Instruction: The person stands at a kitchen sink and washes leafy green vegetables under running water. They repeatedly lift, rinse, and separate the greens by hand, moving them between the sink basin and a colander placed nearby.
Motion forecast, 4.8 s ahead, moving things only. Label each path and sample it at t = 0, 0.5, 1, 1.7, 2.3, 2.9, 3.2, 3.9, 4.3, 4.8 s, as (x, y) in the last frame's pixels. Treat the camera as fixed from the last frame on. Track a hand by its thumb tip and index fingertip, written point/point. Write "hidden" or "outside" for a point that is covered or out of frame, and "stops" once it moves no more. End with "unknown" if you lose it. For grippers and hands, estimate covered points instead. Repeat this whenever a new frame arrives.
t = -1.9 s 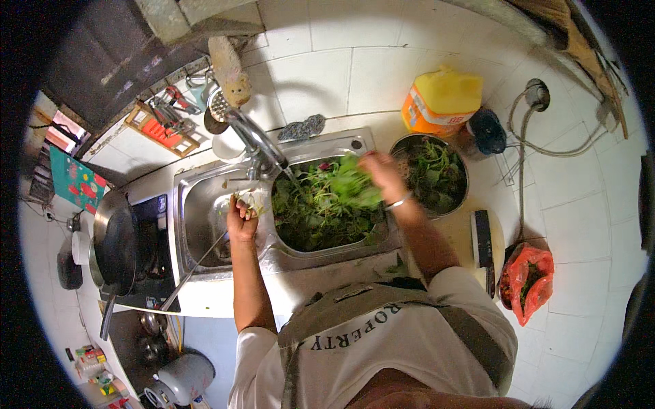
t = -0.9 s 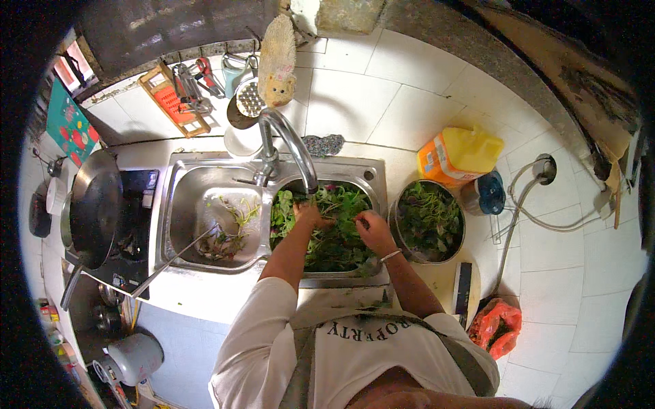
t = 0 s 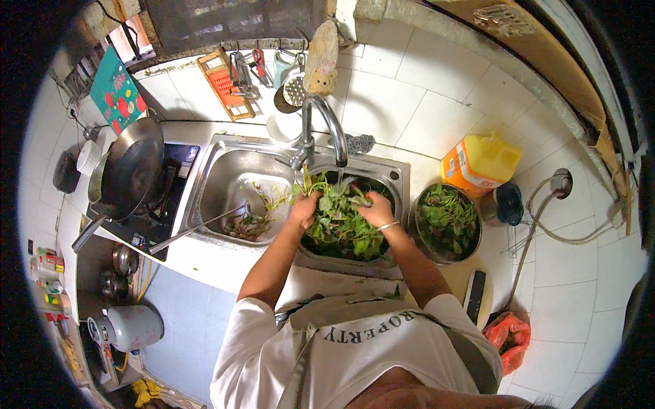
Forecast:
pile of leafy greens: (338, 210) (346, 218) (346, 218) (345, 225) stops
leafy green sprig: hidden hidden hidden (338, 212) (338, 201) (336, 205) (339, 208) (347, 202) (328, 211) (337, 209)
left hand: (320, 193)/(320, 193) (314, 222)/(311, 216) (322, 217)/(303, 199) (318, 183)/(322, 186) (334, 191)/(334, 190) (324, 183)/(327, 186) (316, 181)/(325, 186) (313, 229)/(303, 229) (323, 205)/(320, 210) (335, 210)/(337, 206)
right hand: (359, 208)/(366, 198) (359, 233)/(364, 219) (349, 208)/(353, 211) (337, 197)/(335, 195) (342, 199)/(345, 195) (343, 200)/(346, 200) (345, 191)/(345, 191) (354, 196)/(354, 197) (334, 204)/(333, 197) (343, 203)/(345, 199)

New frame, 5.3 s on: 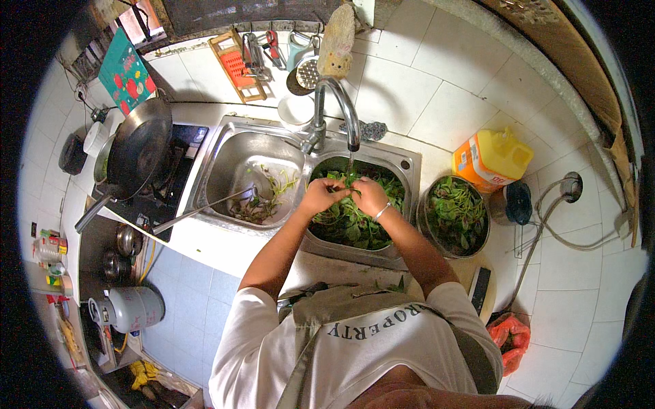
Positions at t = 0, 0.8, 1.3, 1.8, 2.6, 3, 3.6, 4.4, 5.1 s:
leafy green sprig: (346, 194) (347, 188) (359, 191) hidden hidden hidden hidden hidden hidden
left hand: (344, 189)/(340, 189) (343, 177)/(342, 181) (313, 175)/(313, 178) (318, 195)/(316, 181) (339, 181)/(346, 191) (299, 174)/(307, 179) (333, 195)/(335, 182) (288, 193)/(288, 197) (298, 190)/(296, 190)
right hand: (352, 191)/(354, 188) (357, 178)/(359, 176) (363, 186)/(365, 184) (348, 197)/(349, 195) (369, 173)/(368, 175) (386, 169)/(382, 171) (347, 195)/(351, 193) (374, 202)/(374, 204) (355, 193)/(352, 199)

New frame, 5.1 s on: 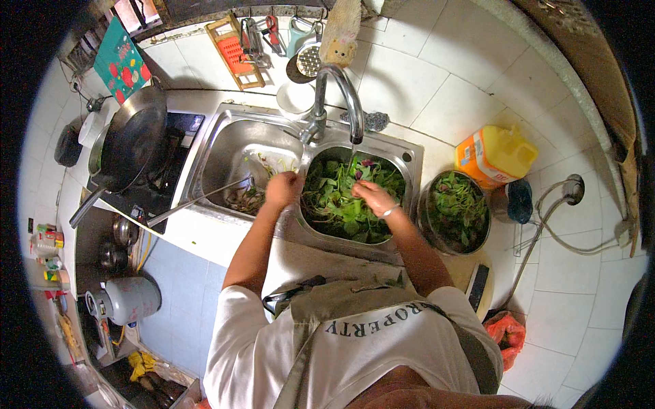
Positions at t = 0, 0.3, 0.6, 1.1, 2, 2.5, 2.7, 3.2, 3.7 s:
small bunch of leafy greens: hidden hidden hidden (359, 204) (350, 191) (353, 192) (370, 184) (357, 195) (349, 194)
left hand: (297, 180)/(295, 180) (275, 194)/(273, 185) (311, 191)/(311, 182) (352, 199)/(357, 191) (348, 180)/(348, 178) (348, 170)/(350, 172) (311, 173)/(307, 174) (312, 194)/(314, 185) (344, 184)/(341, 180)
right hand: (356, 185)/(352, 190) (368, 205)/(372, 203) (364, 204)/(372, 203) (358, 207)/(363, 205) (355, 180)/(360, 178) (361, 165)/(360, 171) (381, 169)/(380, 177) (349, 209)/(355, 204) (351, 187)/(354, 185)

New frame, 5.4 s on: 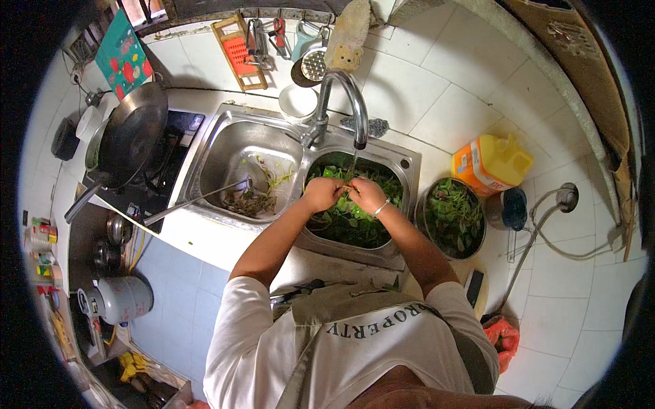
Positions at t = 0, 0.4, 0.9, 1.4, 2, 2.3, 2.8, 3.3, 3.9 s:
small bunch of leafy greens: (346, 198) (344, 196) (363, 196) (355, 200) (340, 200) (346, 194) (373, 208) (367, 211) (363, 210)
left hand: (343, 191)/(341, 188) (342, 177)/(343, 179) (321, 202)/(319, 200) (327, 197)/(322, 195) (339, 181)/(335, 187) (347, 168)/(349, 178) (324, 164)/(326, 171) (261, 200)/(257, 195) (359, 200)/(360, 199)
right hand: (350, 191)/(352, 187) (346, 174)/(348, 179) (369, 184)/(369, 185) (356, 191)/(355, 189) (342, 186)/(345, 184) (348, 170)/(348, 173) (379, 192)/(379, 202) (368, 208)/(370, 214) (366, 192)/(364, 197)

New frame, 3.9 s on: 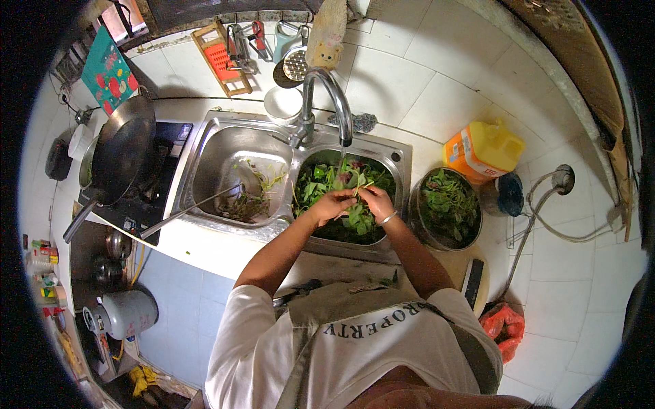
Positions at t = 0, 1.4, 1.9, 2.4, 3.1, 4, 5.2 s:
small bunch of leafy greens: (356, 207) (320, 188) (440, 199) (443, 204) (443, 204) (443, 204) hidden
long-stemmed green sprigs: hidden hidden hidden hidden hidden (347, 176) (336, 187)
left hand: (352, 197)/(353, 195) (308, 169)/(313, 171) (253, 197)/(247, 193) (337, 207)/(343, 199) (355, 221)/(357, 216) (337, 180)/(338, 179) (328, 172)/(330, 179)
right hand: (358, 188)/(357, 194) (327, 162)/(326, 169) (450, 189)/(452, 184) (366, 213)/(364, 209) (368, 197)/(373, 195) (347, 197)/(348, 192) (338, 178)/(339, 176)

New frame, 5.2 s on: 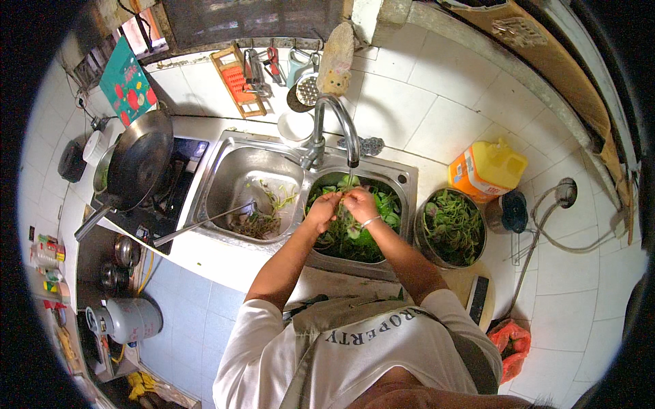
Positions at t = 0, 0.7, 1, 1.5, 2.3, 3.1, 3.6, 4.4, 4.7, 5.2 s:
long-stemmed green sprigs: (345, 208) (338, 215) (340, 213) (343, 224) (349, 215) (347, 210) (339, 212) (348, 212) (372, 199) (371, 206)
left hand: (337, 192)/(339, 199) (338, 216)/(338, 216) (334, 194)/(336, 194) (273, 217)/(267, 214) (342, 201)/(346, 206) (335, 184)/(338, 190) (302, 209)/(300, 195) (344, 194)/(345, 196) (281, 197)/(282, 192) (350, 218)/(346, 216)
right hand: (346, 198)/(348, 197) (344, 216)/(346, 213) (342, 189)/(344, 192) (345, 225)/(347, 221) (348, 207)/(346, 199) (350, 185)/(349, 188) (331, 216)/(338, 214) (350, 191)/(351, 192) (389, 177)/(387, 181) (380, 206)/(385, 202)

